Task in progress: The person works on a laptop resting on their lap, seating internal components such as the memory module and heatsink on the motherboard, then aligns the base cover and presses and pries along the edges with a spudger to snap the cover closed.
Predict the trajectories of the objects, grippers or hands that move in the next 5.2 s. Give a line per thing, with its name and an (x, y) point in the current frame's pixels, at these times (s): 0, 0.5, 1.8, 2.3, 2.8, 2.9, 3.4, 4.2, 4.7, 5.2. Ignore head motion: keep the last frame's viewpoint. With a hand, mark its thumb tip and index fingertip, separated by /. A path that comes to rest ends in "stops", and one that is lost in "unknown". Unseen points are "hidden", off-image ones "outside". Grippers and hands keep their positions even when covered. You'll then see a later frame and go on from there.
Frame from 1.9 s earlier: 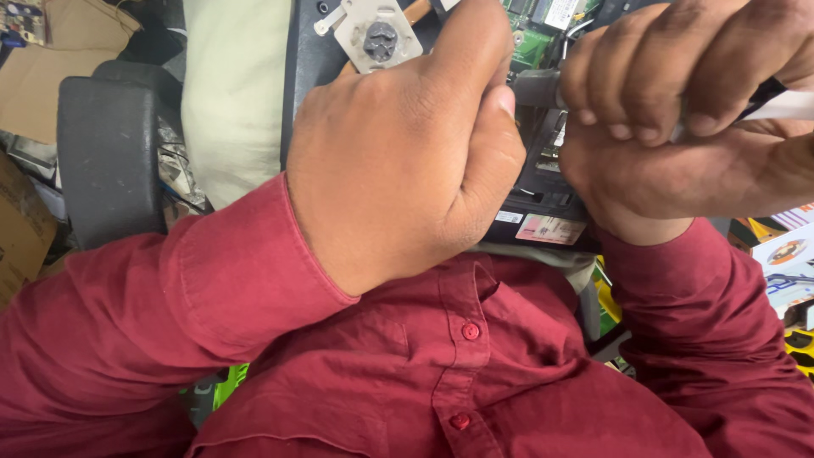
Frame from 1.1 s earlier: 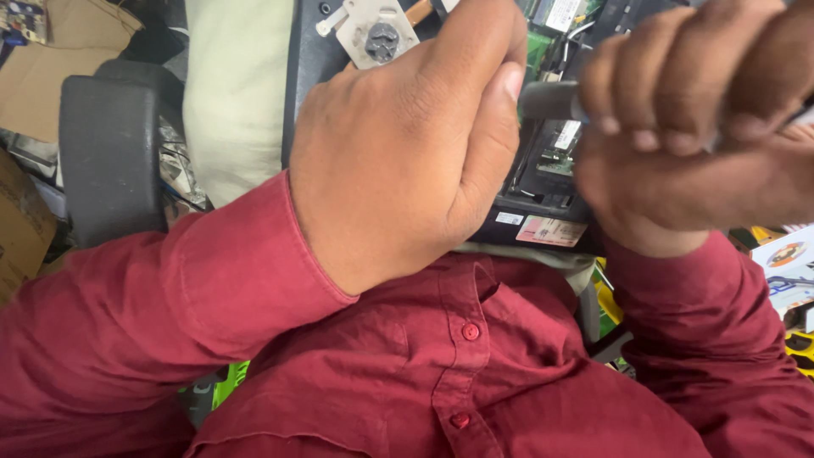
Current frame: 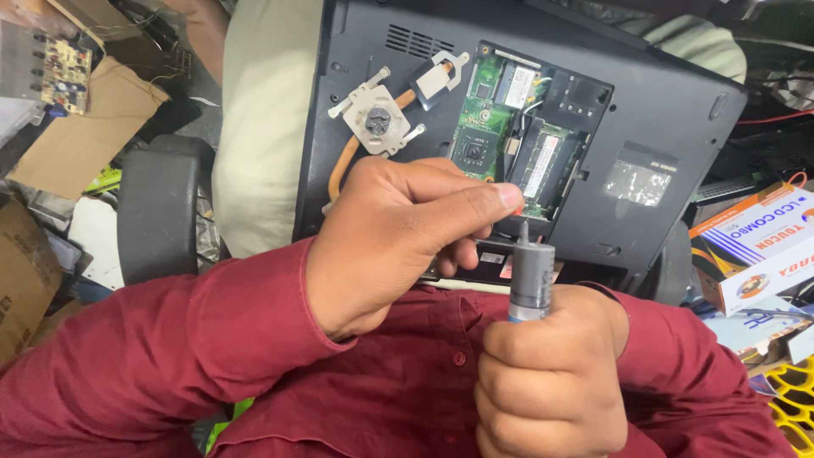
thermal paste syringe: (529, 318) (513, 318) outside outside outside stops
small blue thermal pad: hidden hidden outside outside outside outside outside outside outside (682, 15)
left hand: (505, 196)/(512, 220) (508, 237)/(507, 243) (494, 210)/(466, 210) (511, 221)/(482, 224) (506, 212)/(476, 215) (507, 209)/(479, 212) (508, 208)/(482, 212) (520, 210)/(488, 214) (524, 215)/(488, 218) (526, 188)/(508, 177)
right hand: (475, 389)/(492, 384) (465, 369)/(491, 369) outside outside outside outside outside outside outside (668, 34)/(644, 47)

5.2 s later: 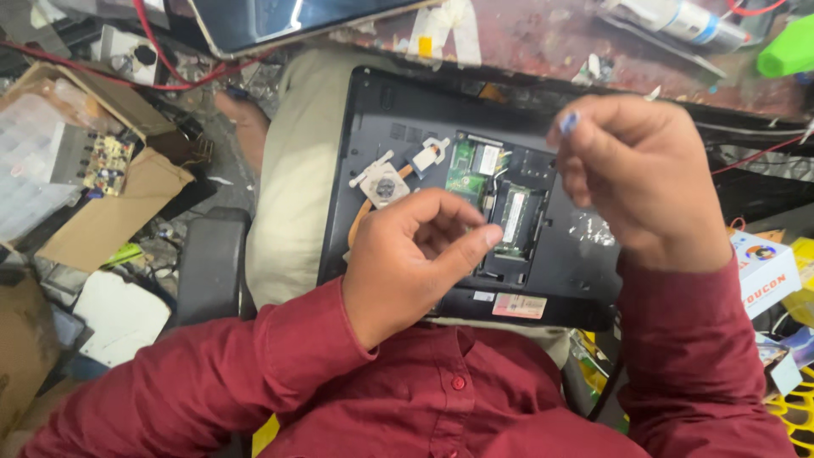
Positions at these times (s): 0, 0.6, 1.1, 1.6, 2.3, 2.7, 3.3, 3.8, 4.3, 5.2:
small blue thermal pad: (567, 122) (496, 274) (486, 277) (487, 269) (465, 212) (459, 209) stops
left hand: (492, 238)/(479, 230) (483, 282)/(485, 265) (472, 281)/(469, 278) (470, 264)/(472, 250) (442, 206)/(423, 217) (442, 213)/(425, 225) (446, 218)/(429, 224) (446, 221)/(425, 228) (451, 230)/(428, 227) (441, 223)/(424, 229)
right hand: (574, 127)/(562, 136) (501, 288)/(489, 280) (494, 297)/(477, 280) (499, 285)/(489, 278) (480, 223)/(483, 213) (483, 218)/(475, 213) (472, 227)/(467, 212) (468, 231)/(462, 208) (464, 235)/(460, 211) (470, 231)/(462, 212)

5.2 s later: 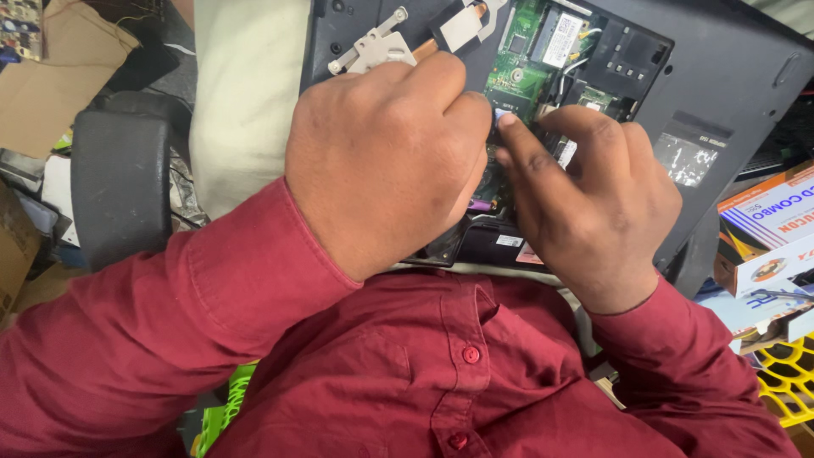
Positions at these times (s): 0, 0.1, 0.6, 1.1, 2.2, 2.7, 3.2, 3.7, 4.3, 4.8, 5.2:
heatsink with copper pipe: (382, 55) (382, 55) (382, 55) (382, 55) (382, 55) (367, 54) (533, 226) (537, 283) (530, 199) (539, 219) (620, 173)
left hand: (474, 135)/(447, 143) (474, 135)/(447, 143) (472, 135)/(450, 144) (476, 134)/(453, 142) (378, 127)/outside (376, 96)/outside (518, 264)/(540, 205) (514, 302)/(530, 274) (515, 260)/(537, 119) (519, 267)/(549, 167) (533, 323)/(549, 63)
right hand: (508, 146)/(504, 117) (509, 147)/(504, 118) (516, 142)/(511, 119) (517, 143)/(508, 123) (599, 169)/(612, 151) (585, 169)/(604, 151) (595, 202)/(636, 213) (606, 228)/(620, 241) (553, 273)/(568, 231) (503, 330)/(494, 339) (544, 263)/(538, 263)

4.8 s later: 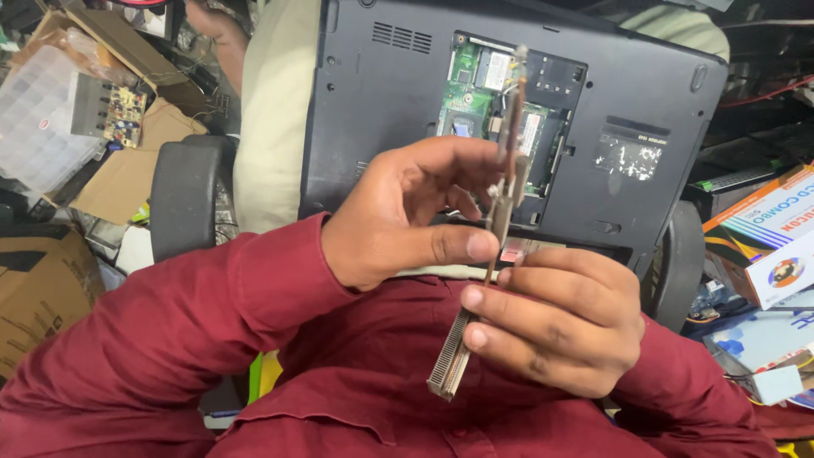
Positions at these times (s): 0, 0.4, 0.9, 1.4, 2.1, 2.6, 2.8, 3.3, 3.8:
heatsink with copper pipe: (501, 214) (565, 171) (494, 198) (470, 197) stops
left hand: (480, 246)/(505, 172) (462, 254)/(436, 65) (383, 260)/(387, 242) (355, 242)/(347, 235) (368, 250)/(371, 237) (370, 248)/(366, 239) (368, 245)/(365, 234) (372, 246)/(361, 246) (378, 245)/(354, 265)
right hand: (484, 318)/(471, 318) (518, 258)/(505, 251) (450, 282)/(417, 246) (518, 231)/(542, 194) (489, 229)/(499, 182) (484, 219)/(491, 177) stops

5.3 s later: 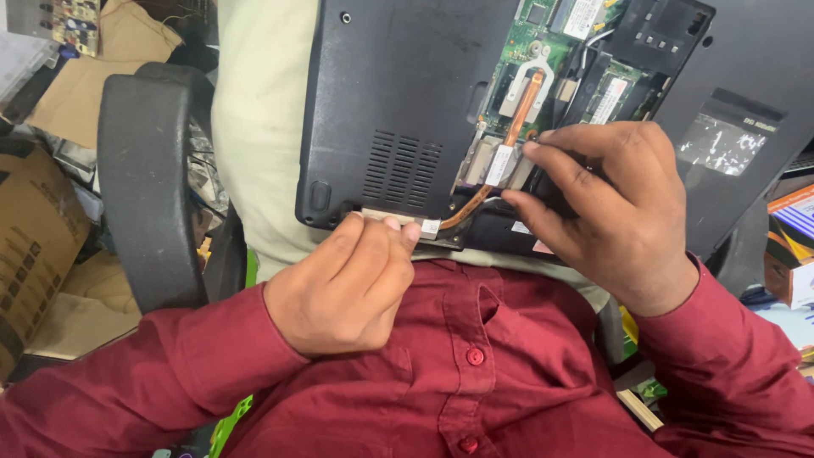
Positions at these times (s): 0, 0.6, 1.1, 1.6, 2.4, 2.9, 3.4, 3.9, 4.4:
left hand: (393, 241)/(400, 218) (391, 255)/(405, 217) (442, 262)/(417, 234) (473, 193)/(465, 155) (494, 183)/(494, 122) (541, 51)/outside (525, 92)/(506, 65) (532, 70)/(510, 74) (534, 60)/(515, 74)
right hand: (517, 191)/(531, 151) (517, 192)/(527, 150) (513, 194)/(524, 149) (509, 201)/(523, 153) (570, 153)/(601, 90) unknown

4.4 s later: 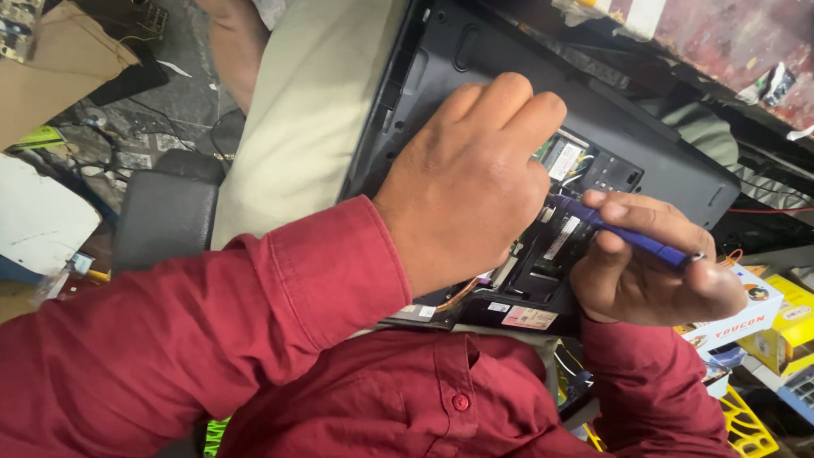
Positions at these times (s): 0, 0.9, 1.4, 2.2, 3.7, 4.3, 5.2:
blue precision screwdriver: (617, 229) (599, 227) (578, 212) (564, 207) (569, 294) (559, 293) (556, 273)
left hand: (520, 192)/(505, 198) (513, 198)/(493, 195) (509, 207)/(492, 195) (500, 209)/(489, 192) (486, 251)/(527, 196) (495, 232)/(520, 193) (491, 240)/(519, 193)
right hand: (609, 231)/(706, 259) (594, 232)/(656, 236) (568, 219)/(613, 223) (558, 202)/(588, 209) (554, 291)/(638, 340) (544, 287)/(592, 335) (567, 302)/(597, 306)

